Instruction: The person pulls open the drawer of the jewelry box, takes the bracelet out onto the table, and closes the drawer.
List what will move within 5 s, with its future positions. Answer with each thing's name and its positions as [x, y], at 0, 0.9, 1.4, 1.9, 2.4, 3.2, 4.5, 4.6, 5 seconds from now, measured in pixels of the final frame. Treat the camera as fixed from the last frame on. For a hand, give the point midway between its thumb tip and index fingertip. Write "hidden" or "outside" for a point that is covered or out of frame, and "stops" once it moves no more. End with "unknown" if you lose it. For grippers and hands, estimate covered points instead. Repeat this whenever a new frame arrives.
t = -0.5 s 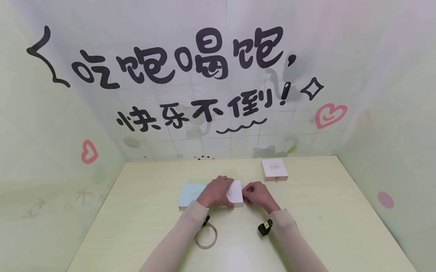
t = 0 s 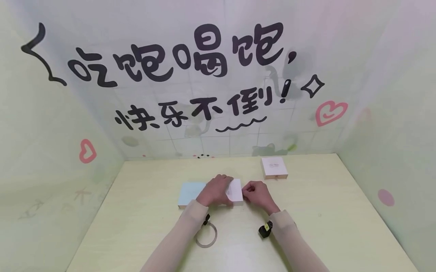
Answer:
right hand: [237, 192] [245, 192] [251, 192] [256, 192] [256, 190] [239, 188] stops

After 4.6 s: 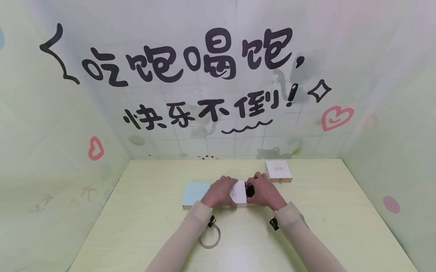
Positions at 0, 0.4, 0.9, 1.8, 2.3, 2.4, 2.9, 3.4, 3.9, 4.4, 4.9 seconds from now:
gray bangle bracelet: [252, 190] [254, 190] [252, 202] [238, 235] stops
right hand: [241, 192] [243, 192] [240, 203] [227, 237] [226, 237] [227, 236] [234, 217] [247, 194] [259, 182] [261, 192] [260, 194]

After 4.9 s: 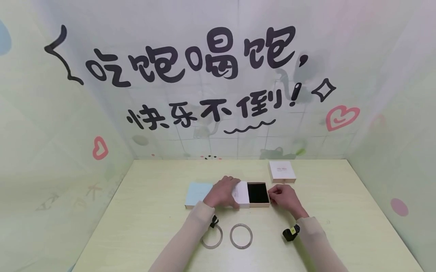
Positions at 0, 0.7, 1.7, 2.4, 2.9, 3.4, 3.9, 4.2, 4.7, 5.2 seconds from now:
left hand: [233, 194] [233, 194] [233, 194] [234, 193] [233, 186] [224, 194] [225, 195] [225, 191] [223, 189] [223, 187]
right hand: [263, 195] [260, 195] [248, 194] [243, 194] [242, 186] [235, 186] [236, 187] [240, 189] [243, 196] [241, 201]

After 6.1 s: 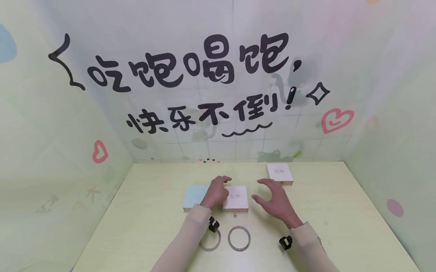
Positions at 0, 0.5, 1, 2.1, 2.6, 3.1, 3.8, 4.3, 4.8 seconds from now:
pale pink drawer jewelry box: [280, 174] [280, 174] [279, 173] [279, 174] [277, 176] [277, 180] [277, 187] stops
left hand: [223, 185] [244, 166] [258, 160] [264, 168] [262, 173] [262, 181] [265, 188] [265, 187] [270, 185]
right hand: [250, 188] [278, 173] [285, 175] [283, 177] [282, 176] [279, 176] [275, 178] [276, 174] [280, 180]

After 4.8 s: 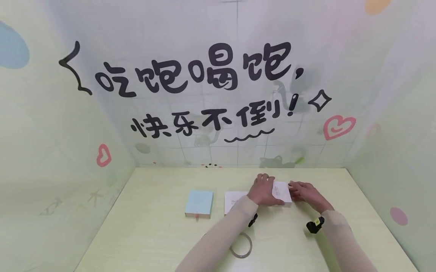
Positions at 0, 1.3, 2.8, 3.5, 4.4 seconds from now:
right hand: [282, 185] [285, 195] [301, 196] [302, 192] [285, 193]

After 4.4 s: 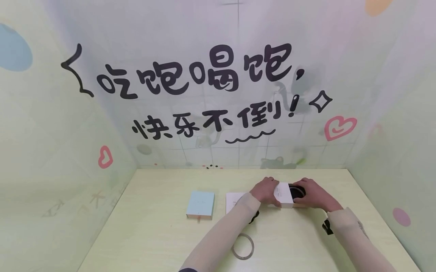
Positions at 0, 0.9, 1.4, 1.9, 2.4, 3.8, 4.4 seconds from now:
gray bangle bracelet: [296, 193] [295, 192] [295, 192] [296, 192] [300, 193] [295, 204] [285, 231]
right hand: [286, 194] [285, 194] [285, 194] [287, 194] [289, 194] [287, 203] [276, 231]

